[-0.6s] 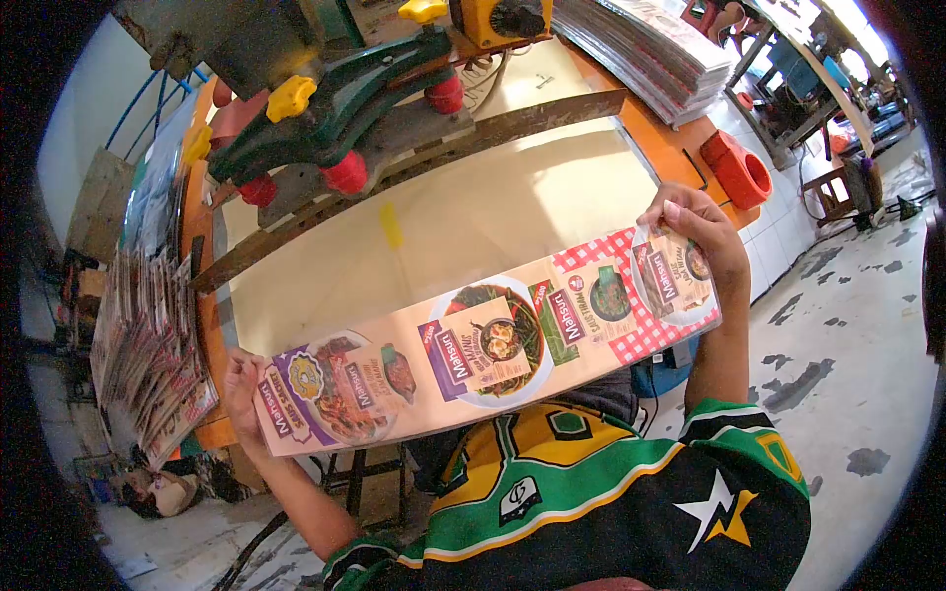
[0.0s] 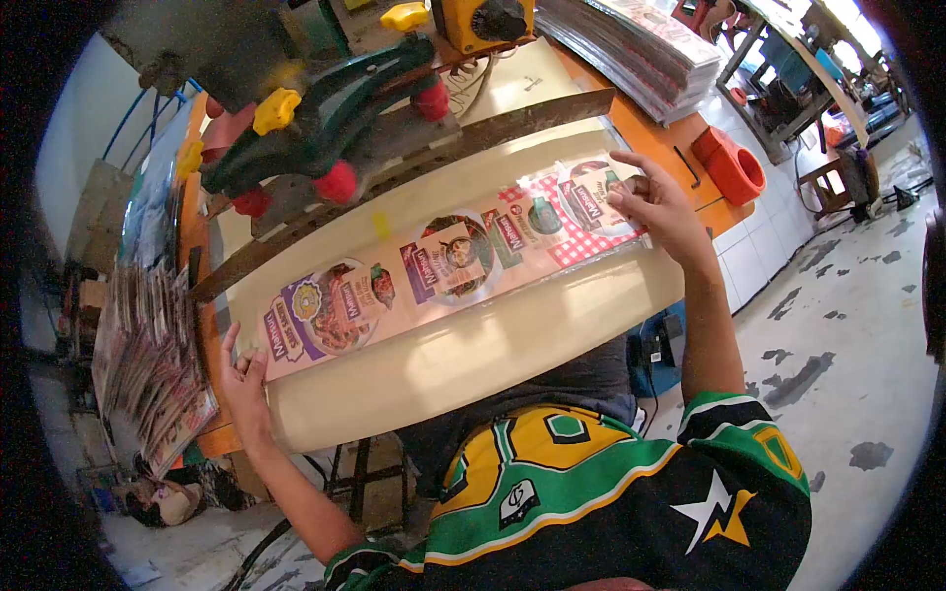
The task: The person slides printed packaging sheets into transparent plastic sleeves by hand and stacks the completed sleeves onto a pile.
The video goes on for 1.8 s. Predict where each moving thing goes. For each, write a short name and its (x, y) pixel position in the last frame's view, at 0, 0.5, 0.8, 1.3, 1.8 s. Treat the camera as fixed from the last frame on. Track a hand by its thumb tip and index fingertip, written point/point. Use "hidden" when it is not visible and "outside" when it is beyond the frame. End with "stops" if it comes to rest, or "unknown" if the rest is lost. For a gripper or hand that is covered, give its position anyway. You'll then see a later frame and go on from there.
printed packaging sheet in clear plastic sleeve: (455, 262) (437, 236) (430, 227) stops
left hand: (260, 350)/(237, 325) (255, 326)/(255, 308) (253, 305)/(252, 291) stops
right hand: (616, 197)/(614, 163) (585, 163)/(584, 149) (574, 159)/(574, 145) stops

